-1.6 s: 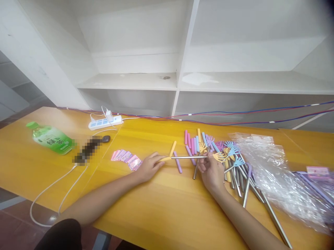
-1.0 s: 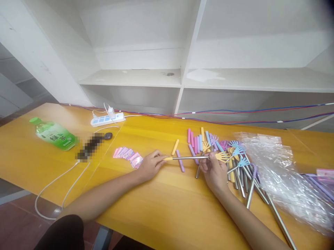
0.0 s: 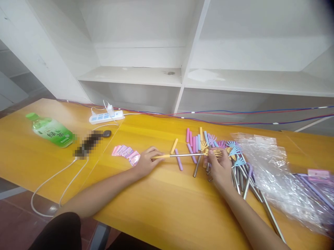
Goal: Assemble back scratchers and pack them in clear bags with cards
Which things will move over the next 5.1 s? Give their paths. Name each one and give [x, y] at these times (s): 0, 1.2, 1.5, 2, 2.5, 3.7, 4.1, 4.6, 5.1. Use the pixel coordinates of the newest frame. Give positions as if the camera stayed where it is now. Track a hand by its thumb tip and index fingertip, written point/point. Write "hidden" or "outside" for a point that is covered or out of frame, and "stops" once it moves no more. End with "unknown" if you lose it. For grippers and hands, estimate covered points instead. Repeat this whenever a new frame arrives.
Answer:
yellow telescopic back scratcher: [187, 155] [186, 156] [186, 156] [182, 159] [181, 162] [175, 161] [175, 154] [176, 150] [180, 146]
left hand: [163, 159]/[165, 155] [163, 159]/[164, 155] [164, 160]/[165, 157] [166, 164]/[167, 159] [167, 166]/[169, 161] [167, 164]/[165, 161] [167, 157]/[166, 157] [164, 148]/[162, 149] [144, 142]/[146, 143]
right hand: [209, 151]/[211, 150] [209, 151]/[209, 152] [207, 151]/[207, 152] [198, 154]/[198, 156] [194, 157]/[194, 158] [189, 163]/[182, 160] [184, 155]/[182, 155] [192, 151]/[190, 151] [234, 157]/[232, 156]

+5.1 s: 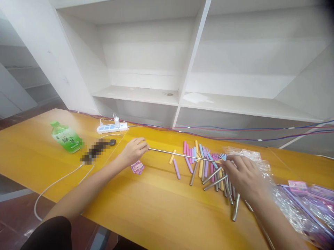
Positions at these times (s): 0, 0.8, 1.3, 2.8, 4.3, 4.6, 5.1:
yellow telescopic back scratcher: [178, 154] [188, 159] [186, 159] [180, 158] [174, 160] [174, 160] [176, 152]
left hand: [147, 149]/[149, 150] [133, 148]/[134, 146] [132, 148]/[134, 147] [157, 153]/[157, 153] [170, 161]/[168, 162] [171, 158]/[167, 161] [150, 147]/[147, 149]
right hand: [224, 165]/[222, 165] [262, 177]/[264, 178] [256, 177]/[256, 176] [212, 168]/[210, 167] [184, 162]/[179, 164] [182, 161]/[182, 164] [207, 161]/[207, 162]

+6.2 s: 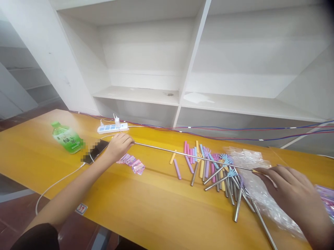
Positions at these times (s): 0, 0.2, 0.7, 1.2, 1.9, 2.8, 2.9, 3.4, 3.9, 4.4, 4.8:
yellow telescopic back scratcher: [189, 155] [192, 154] [192, 154] [187, 156] [177, 160] [173, 163] [173, 163] [174, 162] stops
left hand: [133, 142]/[133, 143] [135, 141]/[137, 140] [135, 143]/[138, 141] [140, 147]/[143, 148] [162, 158]/[162, 159] [170, 164]/[169, 162] [170, 165]/[169, 162] [169, 163]/[170, 162] [169, 160]/[167, 162] [170, 159]/[167, 162] [167, 158]/[164, 161]
right hand: [257, 174]/[257, 172] [262, 175]/[261, 172] [261, 175]/[262, 173] [241, 169]/[241, 169] [201, 164]/[198, 164] [183, 164]/[179, 164] [182, 164]/[179, 164] [180, 164]/[178, 164] [181, 163]/[181, 164] [184, 164]/[182, 165] [187, 165]/[186, 165]

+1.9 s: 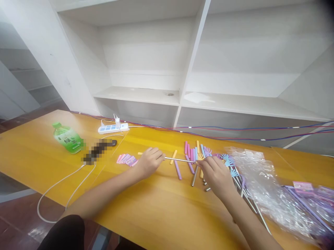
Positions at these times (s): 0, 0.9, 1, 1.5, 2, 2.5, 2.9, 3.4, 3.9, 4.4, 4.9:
yellow telescopic back scratcher: [177, 160] [173, 163] [173, 163] [174, 162] [174, 161] [176, 161] [176, 160] [178, 158] [188, 159] stops
left hand: [163, 158]/[162, 159] [170, 164]/[169, 162] [171, 165]/[169, 162] [169, 163]/[170, 162] [170, 160]/[167, 162] [171, 160]/[168, 162] [167, 158]/[165, 161] [144, 149]/[142, 151] [130, 145]/[129, 148] [133, 144]/[134, 144] [139, 148]/[141, 147]
right hand: [201, 165]/[198, 164] [183, 164]/[180, 164] [183, 165]/[180, 164] [180, 165]/[179, 164] [182, 163]/[181, 164] [184, 164]/[183, 165] [188, 165]/[186, 165] [219, 168]/[217, 168] [257, 176]/[256, 176] [261, 179]/[260, 176] [248, 176]/[246, 172]

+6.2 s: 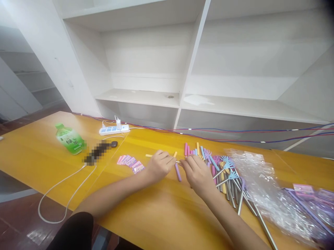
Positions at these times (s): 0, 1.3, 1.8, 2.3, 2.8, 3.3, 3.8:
yellow telescopic back scratcher: [174, 160] [161, 153] [161, 154] [169, 163] [168, 171] [178, 165] [182, 174]
clear plastic bag: hidden hidden [254, 170] [216, 162] [177, 154] [180, 154] [155, 131]
left hand: [172, 161]/[173, 163] [165, 154]/[165, 154] [165, 155]/[165, 155] [172, 163]/[176, 168] [180, 170]/[179, 175] [182, 173]/[179, 177] [168, 148]/[166, 151]
right hand: [183, 163]/[181, 166] [245, 165]/[265, 174] [273, 168]/[279, 173] [222, 151]/[222, 160] [183, 157]/[184, 168] [186, 157]/[183, 161] [176, 168]/[172, 174]

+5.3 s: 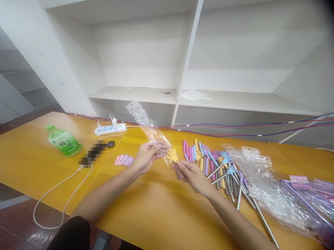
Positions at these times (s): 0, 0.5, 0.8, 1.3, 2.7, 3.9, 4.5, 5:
yellow telescopic back scratcher: [183, 170] [181, 172] [182, 172] [182, 172] [164, 151] [167, 148] [167, 147] [165, 152]
clear plastic bag: [149, 128] [151, 129] [153, 132] [152, 131] [147, 129] [164, 144] [165, 143] [165, 151]
left hand: [162, 145]/[163, 144] [165, 147]/[167, 146] [167, 149]/[170, 151] [170, 152]/[173, 151] [158, 140]/[156, 140] [179, 168]/[175, 159] [180, 171]/[173, 165] [172, 161]/[175, 165]
right hand: [177, 162]/[173, 170] [175, 163]/[171, 174] [176, 163]/[171, 173] [175, 163]/[172, 168] [173, 170]/[171, 164] [177, 167]/[175, 167] [175, 170]/[175, 164] [179, 169]/[178, 172]

